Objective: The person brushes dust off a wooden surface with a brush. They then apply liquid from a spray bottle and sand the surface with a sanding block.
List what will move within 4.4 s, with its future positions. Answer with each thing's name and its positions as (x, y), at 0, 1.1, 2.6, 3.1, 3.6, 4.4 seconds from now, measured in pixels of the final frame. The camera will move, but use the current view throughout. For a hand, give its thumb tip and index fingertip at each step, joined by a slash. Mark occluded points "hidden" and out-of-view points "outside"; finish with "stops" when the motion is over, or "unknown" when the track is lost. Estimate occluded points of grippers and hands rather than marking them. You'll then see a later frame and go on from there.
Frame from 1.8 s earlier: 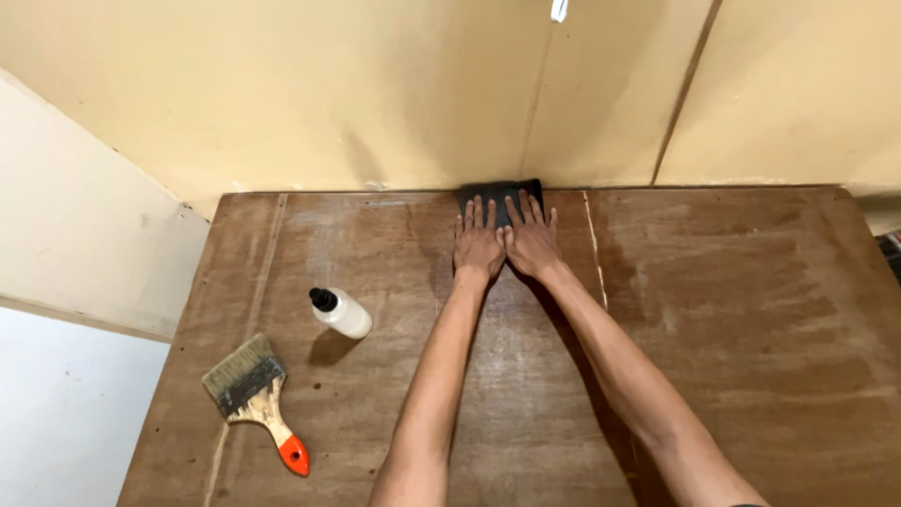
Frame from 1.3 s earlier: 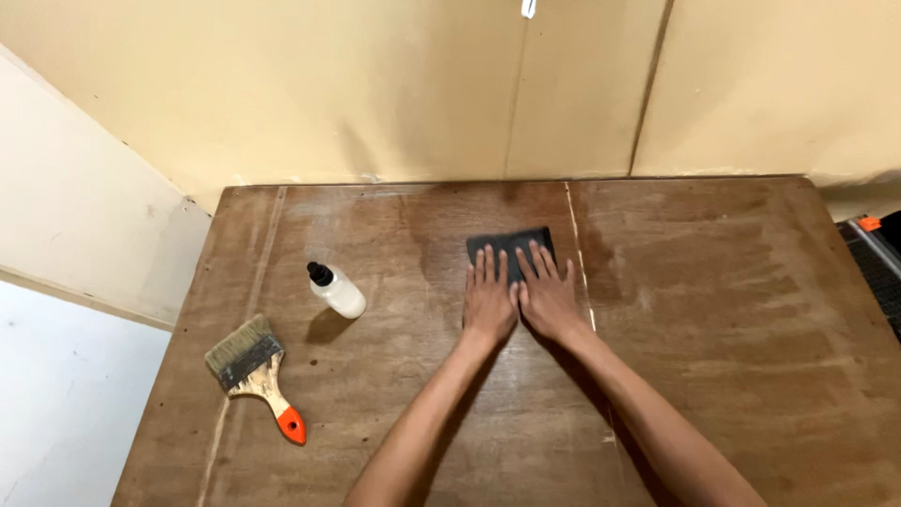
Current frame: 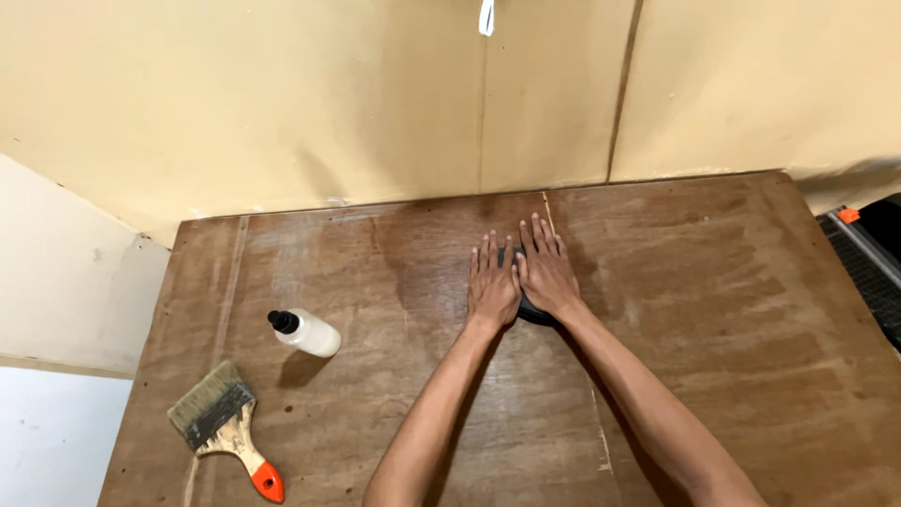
dark gray folded cloth: (524, 282) (526, 316) (499, 207) (487, 285) (469, 322) (429, 210)
left hand: (515, 266)/(508, 236) (520, 345)/(509, 311) (495, 232)/(483, 205) (484, 311)/(473, 279) (468, 356)/(457, 321) (431, 234)/(418, 209)
right hand: (519, 256)/(525, 221) (534, 345)/(537, 306) (506, 229)/(509, 201) (495, 306)/(496, 273) (478, 350)/(478, 312) (435, 232)/(436, 202)

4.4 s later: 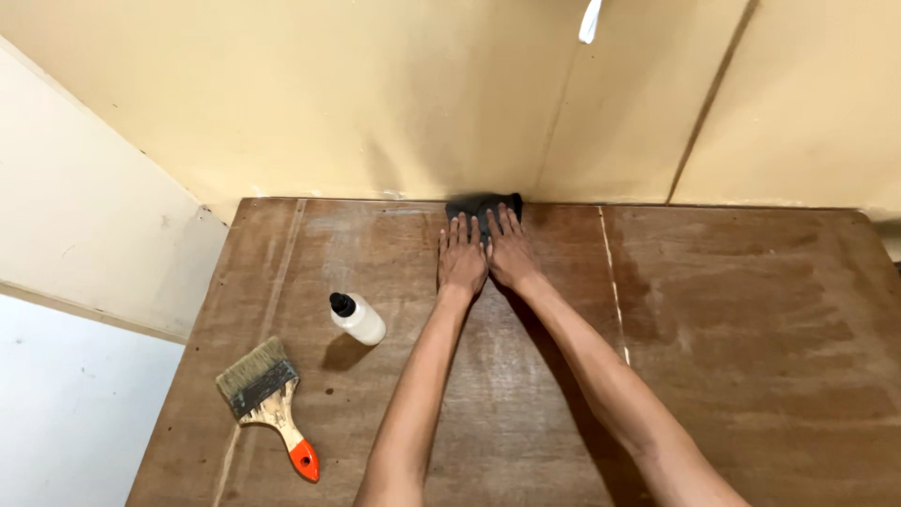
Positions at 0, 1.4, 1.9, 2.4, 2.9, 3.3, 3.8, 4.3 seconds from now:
dark gray folded cloth: (484, 220) (466, 314) (452, 233) (448, 223) (460, 269) (487, 359) (484, 387) (490, 314)
left hand: (484, 244)/(473, 217) (467, 347)/(452, 315) (452, 258)/(439, 233) (450, 246)/(438, 221) (462, 301)/(448, 271) (488, 404)/(473, 365) (426, 381)/(368, 363) (387, 312)/(340, 288)
right hand: (487, 242)/(492, 212) (473, 339)/(473, 301) (456, 256)/(457, 223) (452, 244)/(455, 214) (469, 292)/(467, 258) (496, 392)/(492, 350) (459, 432)/(462, 370) (487, 330)/(487, 306)

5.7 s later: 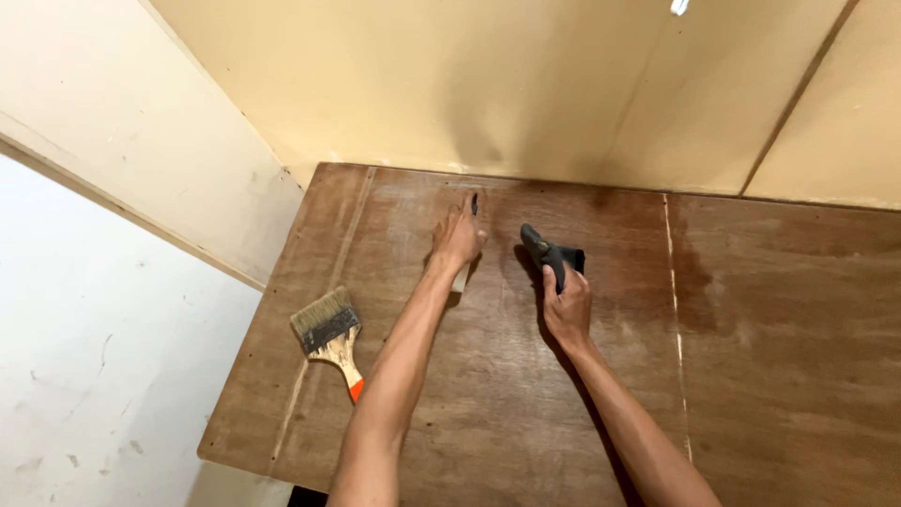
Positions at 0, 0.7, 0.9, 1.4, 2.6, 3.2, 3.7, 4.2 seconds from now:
dark gray folded cloth: (553, 258) (553, 257) (552, 256) (552, 256) (554, 256) (552, 257) (502, 295) (497, 281)
white spray bottle with black cap: (465, 248) (444, 215) (451, 208) (457, 218) (380, 272) (350, 283) (347, 290) (347, 290)
left hand: (480, 235)/(468, 187) (461, 198)/(465, 164) (470, 188)/(475, 155) (480, 203)/(489, 166) (393, 254)/(341, 224) (368, 264)/(297, 246) (456, 316)/(445, 282) (489, 301)/(486, 271)
right hand: (545, 267)/(548, 269) (547, 268)/(546, 272) (545, 267)/(545, 274) (545, 266)/(548, 267) (546, 263)/(548, 268) (545, 267)/(548, 266) (485, 307)/(497, 279) (497, 306)/(508, 273)

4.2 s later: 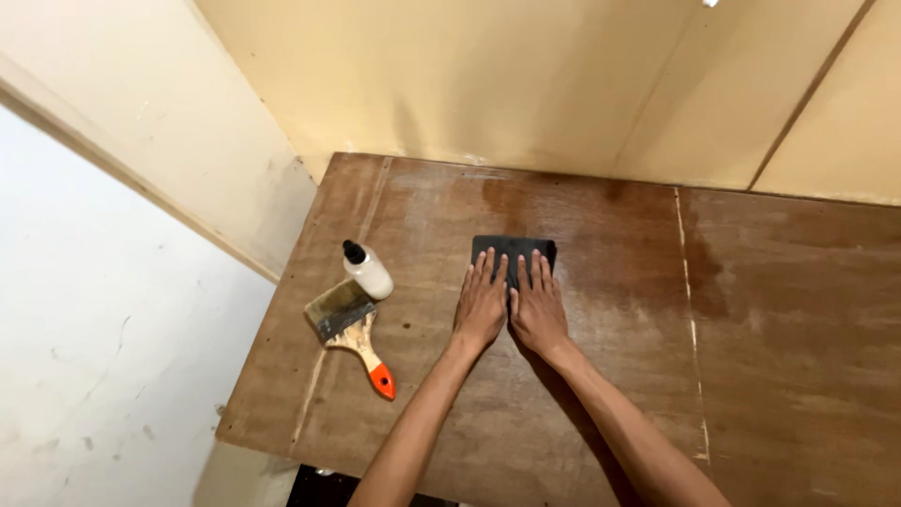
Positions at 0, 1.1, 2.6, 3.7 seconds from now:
dark gray folded cloth: (512, 266) (509, 181) (512, 200) (519, 260)
left hand: (504, 285)/(502, 256) (507, 199)/(500, 175) (515, 215)/(506, 192) (520, 280)/(506, 251)
right hand: (512, 290)/(524, 258) (511, 201)/(520, 179) (514, 215)/(521, 190) (522, 281)/(528, 250)

